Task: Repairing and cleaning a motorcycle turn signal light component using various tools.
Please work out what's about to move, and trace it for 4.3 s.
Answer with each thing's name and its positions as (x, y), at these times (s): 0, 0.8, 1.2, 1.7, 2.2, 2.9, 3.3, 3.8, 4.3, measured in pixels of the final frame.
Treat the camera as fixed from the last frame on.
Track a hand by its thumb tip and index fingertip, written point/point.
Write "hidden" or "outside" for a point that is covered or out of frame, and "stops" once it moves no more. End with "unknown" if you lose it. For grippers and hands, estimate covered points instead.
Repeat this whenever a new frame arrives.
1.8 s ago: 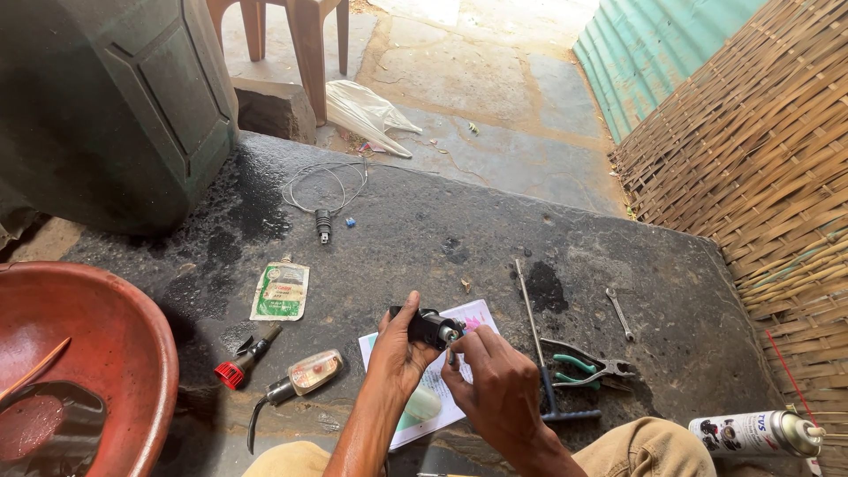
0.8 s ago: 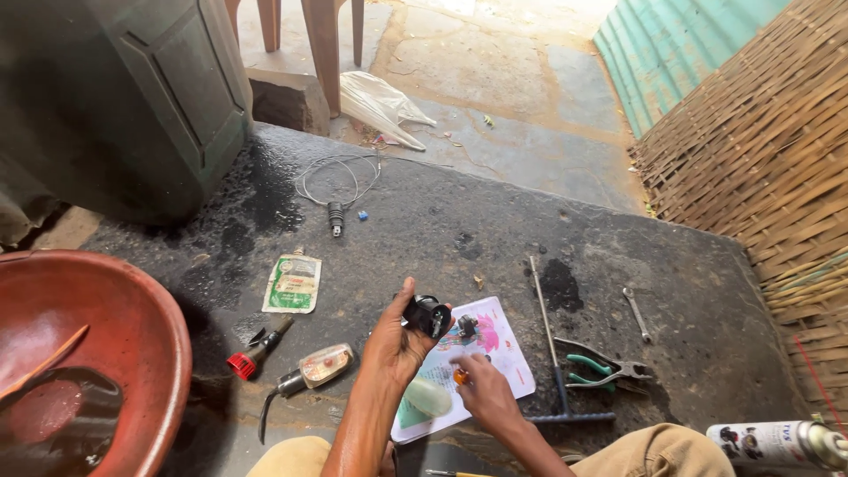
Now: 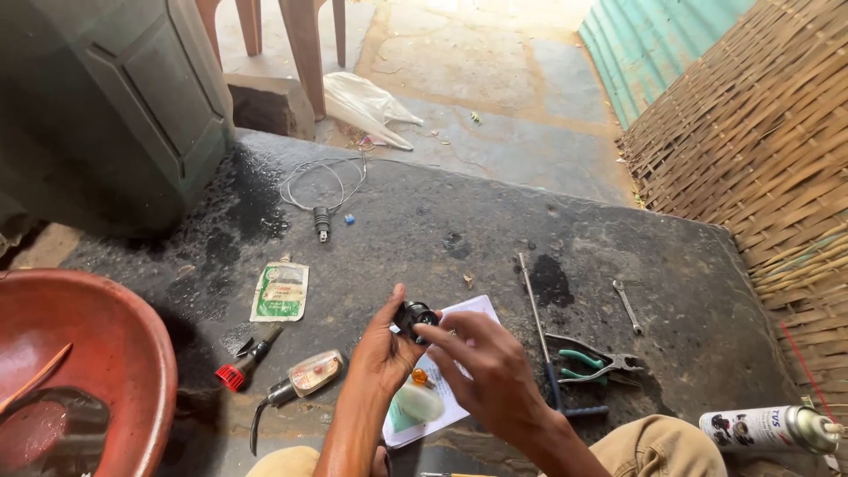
left hand: (395, 289)/(409, 300) (399, 289)/(411, 303) (401, 289)/(411, 301) (402, 289)/(412, 300) (396, 284)/(424, 302) (403, 286)/(431, 298) (402, 286)/(428, 295) (403, 287)/(428, 293) (402, 283)/(434, 301)
right hand: (432, 353)/(426, 327) (433, 337)/(431, 318) (433, 340)/(434, 324) (431, 339)/(429, 326) (448, 340)/(451, 317) (420, 363)/(430, 339) (433, 361)/(437, 341) (434, 356)/(436, 340) (439, 364)/(454, 330)

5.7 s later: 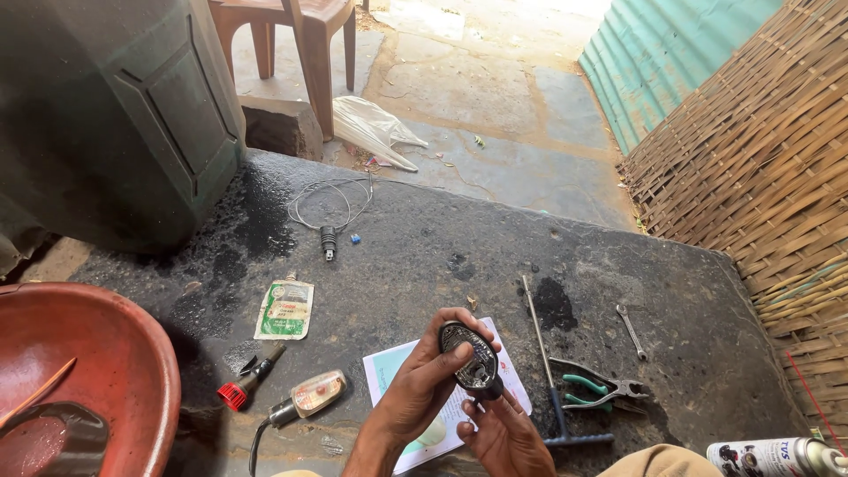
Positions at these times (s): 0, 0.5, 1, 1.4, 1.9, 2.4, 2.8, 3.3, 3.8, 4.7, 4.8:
black turn signal housing: (470, 359) (469, 359) (453, 349) (436, 345) (416, 352) (419, 350) (422, 349) (420, 348) (423, 351) (421, 358) (440, 371)
left hand: (466, 347)/(473, 324) (466, 345)/(473, 323) (448, 328)/(448, 308) (405, 309)/(418, 313) (403, 317)/(424, 326) (405, 319)/(424, 330) (406, 320)/(425, 330) (405, 319)/(423, 327) (408, 320)/(426, 327) (404, 331)/(434, 339) (423, 331)/(457, 350)
right hand: (497, 394)/(481, 377) (489, 394)/(478, 373) (483, 410)/(473, 374) (484, 407)/(473, 372) (431, 405)/(452, 386) (428, 398)/(436, 369) (429, 386)/(437, 376) (423, 385)/(437, 367) (421, 415)/(440, 377) (451, 402)/(462, 345) (456, 404)/(461, 343)

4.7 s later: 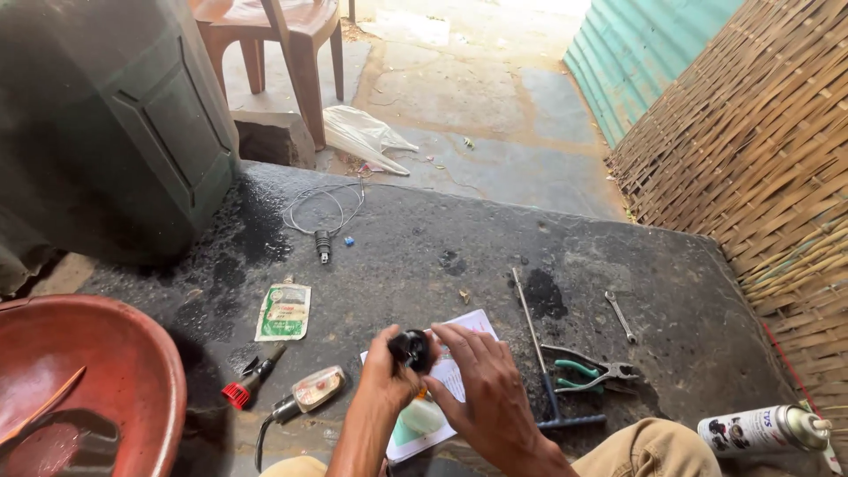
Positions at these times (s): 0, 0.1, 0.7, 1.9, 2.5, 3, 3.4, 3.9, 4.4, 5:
black turn signal housing: (411, 350) (425, 358) (449, 337) (439, 312) (437, 310) (435, 310) (434, 306) (438, 323) (459, 338) (430, 324)
yellow-handled screwdriver: hidden hidden hidden hidden outside outside (479, 376) (509, 389) (496, 369) (476, 349)
small metal screw: hidden hidden hidden hidden (453, 338) (453, 338) (452, 344) (451, 351) (480, 318) (474, 263)
left hand: (393, 325)/(423, 332) (410, 323)/(443, 340) (447, 363)/(456, 305) (438, 329)/(448, 299) (441, 324)/(449, 297) (438, 325)/(446, 298) (437, 322)/(446, 291) (439, 339)/(450, 312) (474, 349)/(468, 329) (459, 329)/(451, 316)
right hand: (429, 381)/(437, 327) (436, 385)/(438, 327) (461, 362)/(455, 322) (466, 385)/(462, 376) (463, 466)/(469, 470) outside/(448, 470) (466, 384)/(465, 374) (453, 388)/(457, 382) (485, 350)/(474, 356) (479, 359)/(468, 330)

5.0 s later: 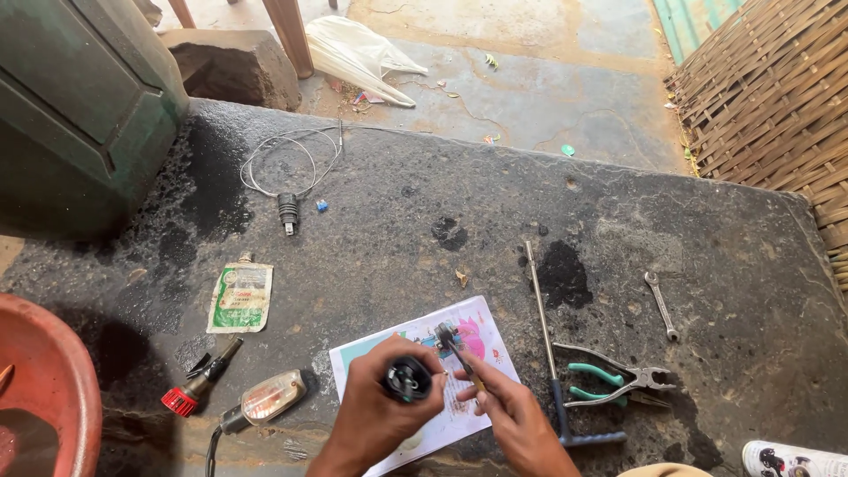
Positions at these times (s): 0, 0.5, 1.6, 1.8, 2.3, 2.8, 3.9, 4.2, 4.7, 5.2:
black turn signal housing: (407, 380) (389, 381) (399, 388) (397, 385) (396, 382) (405, 382) (409, 371) (412, 370) (412, 379) (414, 389)
yellow-handled screwdriver: (477, 380) (507, 396) (534, 383) (534, 384) (530, 381) (530, 376) (527, 355) (555, 369) (534, 407) (489, 420)
small metal screw: (445, 375) (422, 364) (441, 375) (441, 372) (439, 366) (443, 359) (449, 347) (446, 372) (439, 372) hidden
left hand: (446, 387)/(435, 369) (415, 368)/(415, 364) (427, 376)/(426, 374) (426, 374)/(425, 372) (426, 369)/(425, 369) (440, 374)/(439, 360) (452, 378)/(442, 368) (446, 376)/(431, 363) (436, 380)/(426, 366) (440, 383)/(430, 367)
right hand: (479, 397)/(468, 355) (509, 405)/(486, 352) (523, 385)/(518, 373) (519, 388)/(520, 376) (519, 385)/(517, 375) (526, 371)/(517, 366) (549, 363)/(540, 348) (580, 372)/(573, 348) (551, 418)/(561, 396) (535, 439)/(525, 415)

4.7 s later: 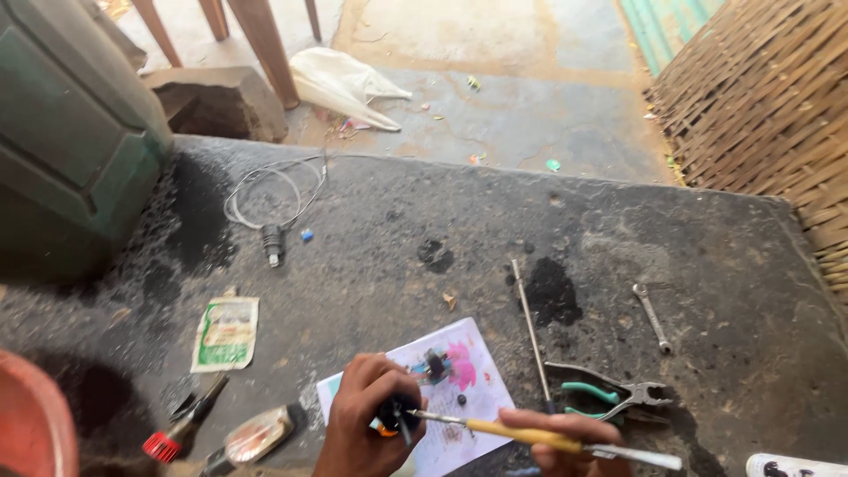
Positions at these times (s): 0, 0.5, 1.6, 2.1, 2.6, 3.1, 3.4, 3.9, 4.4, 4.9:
black turn signal housing: (396, 412) (400, 422) (409, 412) (397, 422) (382, 443) (378, 445) (373, 449) (376, 429) (369, 430) (360, 439)
yellow-handled screwdriver: (525, 435) (480, 450) (483, 435) (427, 432) (385, 468) (389, 459) outside (390, 451) (395, 441) outside
left hand: (421, 412)/(409, 398) (428, 413)/(416, 398) (429, 428)/(421, 403) (421, 451)/(413, 420) outside/(412, 444) outside/(411, 444) outside/(411, 444) (398, 461)/(398, 410) (396, 434)/(370, 408) (401, 427)/(363, 417)
right hand: (543, 445)/(551, 422) (528, 469)/(516, 443) (488, 441)/(495, 423) (419, 444)/(434, 418) outside/(381, 444) (377, 476)/(384, 448) outside/(355, 469) (385, 461)/(383, 445) (397, 449)/(405, 422) outside

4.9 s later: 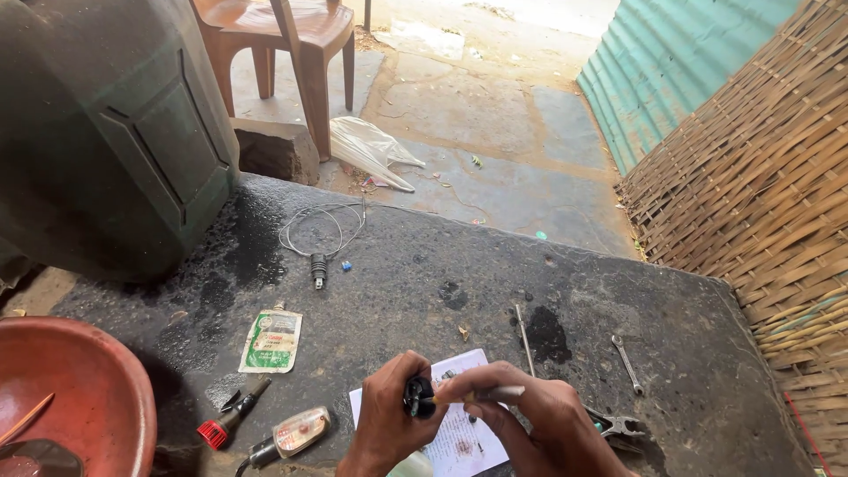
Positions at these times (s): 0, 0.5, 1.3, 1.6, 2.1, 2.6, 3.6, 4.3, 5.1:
yellow-handled screwdriver: (462, 396) (463, 403) (459, 401) (450, 410) (445, 395) (449, 407) (453, 410) (458, 421) (461, 424)
left hand: (450, 389)/(423, 379) (454, 397)/(427, 380) (449, 385)/(421, 370) (447, 391)/(419, 369) (438, 380)/(416, 369) (436, 382)/(414, 370) (430, 381)/(414, 370) stops
right hand: (476, 411)/(464, 393) (459, 412)/(477, 401) (453, 411)/(442, 391) (438, 419)/(439, 396) (440, 418)/(429, 383) (451, 416)/(452, 401) (449, 422)/(448, 409) (440, 422)/(431, 391) (442, 423)/(426, 397)

